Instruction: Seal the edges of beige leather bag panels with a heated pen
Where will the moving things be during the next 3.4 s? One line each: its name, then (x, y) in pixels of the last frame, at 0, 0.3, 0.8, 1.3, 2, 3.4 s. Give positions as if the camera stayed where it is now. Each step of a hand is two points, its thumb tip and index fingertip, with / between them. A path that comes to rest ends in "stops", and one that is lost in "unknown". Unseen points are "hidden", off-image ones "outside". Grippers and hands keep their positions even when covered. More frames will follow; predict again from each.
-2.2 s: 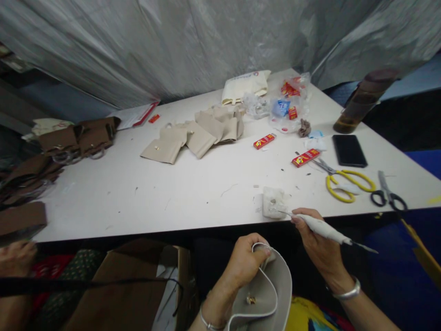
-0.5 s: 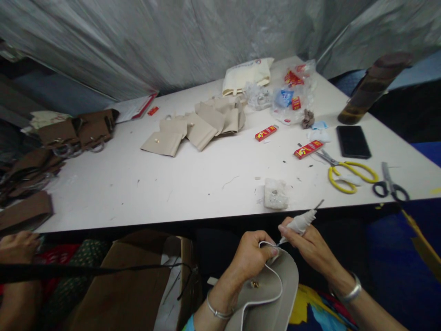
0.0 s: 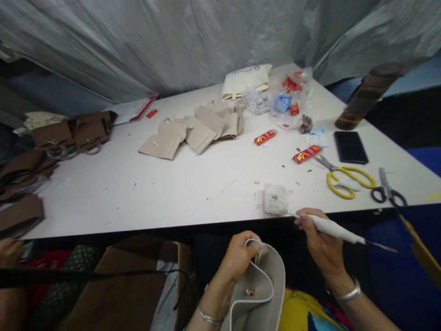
white wrapped heated pen: (331, 228) (325, 226) (317, 224) (299, 234) (284, 228) (280, 284)
beige leather bag with clasp: (258, 291) (253, 291) (254, 296) (252, 304) (255, 305) outside
left hand: (262, 248)/(260, 247) (255, 248)/(253, 248) (257, 251)/(255, 249) (259, 255)/(257, 253) (260, 254)/(257, 251) (262, 276)/(257, 262)
right hand: (301, 216)/(298, 216) (296, 213)/(294, 212) (290, 213)/(289, 211) (274, 234)/(274, 242) (264, 232)/(266, 239) (258, 267)/(264, 266)

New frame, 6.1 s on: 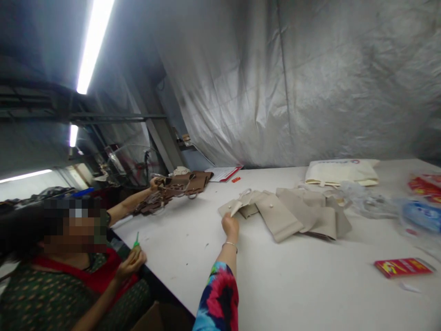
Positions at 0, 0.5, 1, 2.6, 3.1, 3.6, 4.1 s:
beige leather bag with clasp: (238, 205) (222, 247) hidden hidden hidden hidden hidden
left hand: (237, 212)/(233, 213) (180, 241)/(183, 235) unknown

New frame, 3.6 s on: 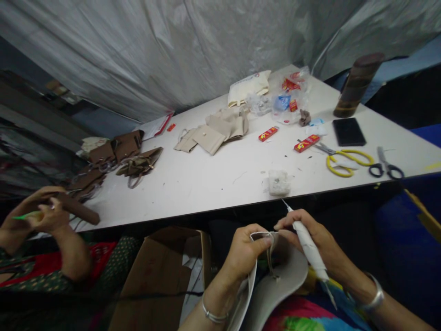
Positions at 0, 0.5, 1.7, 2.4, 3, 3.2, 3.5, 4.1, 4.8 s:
white wrapped heated pen: (310, 250) (334, 203) (318, 191) (311, 201) (300, 197) (323, 187) (316, 188) (311, 192) (296, 194)
beige leather bag with clasp: (274, 279) (284, 255) (278, 252) (280, 256) (285, 252) (279, 243) (267, 242) (269, 247) (272, 251)
left hand: (276, 239)/(269, 240) (284, 225)/(278, 228) (279, 223)/(277, 224) (285, 227)/(284, 228) (289, 230)/(285, 231) (275, 219)/(271, 222) (261, 213)/(259, 219) (265, 217)/(263, 220) (269, 220)/(267, 222)
right hand: (281, 231)/(283, 227) (304, 191)/(305, 192) (292, 186)/(295, 187) (290, 204)/(293, 212) (284, 200)/(294, 212) (298, 185)/(299, 194) (293, 183)/(293, 186) (289, 187)/(290, 188) (277, 198)/(280, 206)

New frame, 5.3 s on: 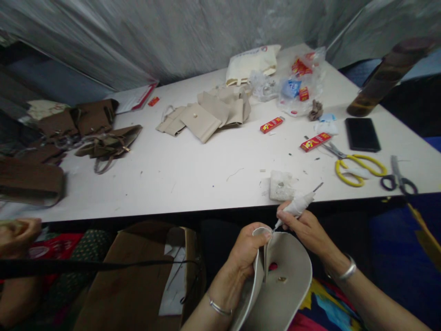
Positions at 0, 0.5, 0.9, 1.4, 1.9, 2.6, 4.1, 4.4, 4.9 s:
white wrapped heated pen: (298, 206) (334, 249) (326, 264) (326, 273) (330, 294) outside (266, 259) (271, 261) (284, 266)
beige leather bag with clasp: (278, 278) (278, 285) (282, 304) (279, 315) (278, 326) (204, 326) (215, 260) (217, 257) (225, 288)
left hand: (276, 236)/(269, 236) (276, 238)/(270, 238) (279, 246)/(274, 245) (283, 260)/(277, 255) (281, 265)/(278, 259) (159, 241)/(161, 236) (163, 264)/(170, 262) (168, 266)/(172, 263) (142, 302)/(150, 289)
right hand: (278, 211)/(279, 217) (300, 234)/(291, 226) (287, 245)/(285, 247) (283, 256)/(285, 253) (288, 264)/(287, 267) (370, 274)/(350, 255) (245, 258)/(252, 245) (245, 257)/(254, 244) (253, 258)/(262, 242)

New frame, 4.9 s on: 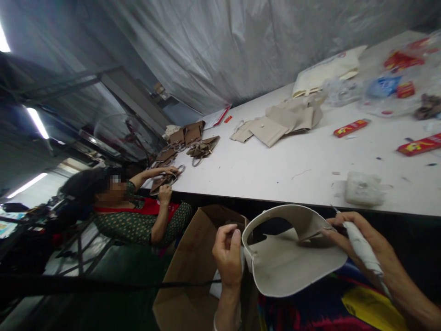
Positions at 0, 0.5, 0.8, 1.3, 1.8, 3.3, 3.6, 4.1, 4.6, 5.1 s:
white wrapped heated pen: (362, 248) (353, 258) (354, 248) (437, 251) outside (434, 212) (419, 208) outside outside outside
beige leather bag with clasp: (293, 250) (286, 273) (291, 268) (299, 246) (328, 251) (347, 265) (352, 268) (357, 265) (338, 253) (338, 256)
left hand: (237, 230)/(238, 228) (281, 226)/(285, 209) (317, 231)/(324, 225) (318, 211)/(310, 213) (346, 222)/(342, 223) (372, 239)/(366, 237) (377, 240)/(370, 240) (374, 242)/(368, 241) (353, 224)/(344, 223) (355, 226)/(347, 227)
right hand: (325, 231)/(334, 226) (312, 231)/(318, 231) (319, 223)/(323, 227) (385, 218)/(373, 211) (405, 192)/(403, 196) (390, 207)/(386, 223) (382, 207)/(388, 225) (403, 195)/(400, 212) (393, 187)/(390, 193) (396, 191)/(391, 199)

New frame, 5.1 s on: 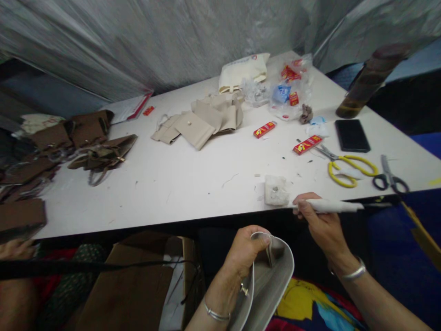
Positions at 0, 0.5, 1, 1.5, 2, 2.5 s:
white wrapped heated pen: (328, 206) (308, 214) (301, 215) (351, 256) (319, 277) (322, 280)
beige leather bag with clasp: (264, 282) (266, 285) (266, 286) (269, 297) (267, 307) (265, 312)
left hand: (274, 241)/(269, 239) (277, 241)/(271, 239) (275, 241)/(272, 240) (277, 248)/(276, 245) (276, 248)/(278, 250) (278, 256)/(276, 253)
right hand: (297, 201)/(294, 207) (284, 220)/(285, 226) (281, 218)/(282, 225) (301, 245)/(301, 248) (285, 254)/(286, 254) (284, 256)/(286, 256)

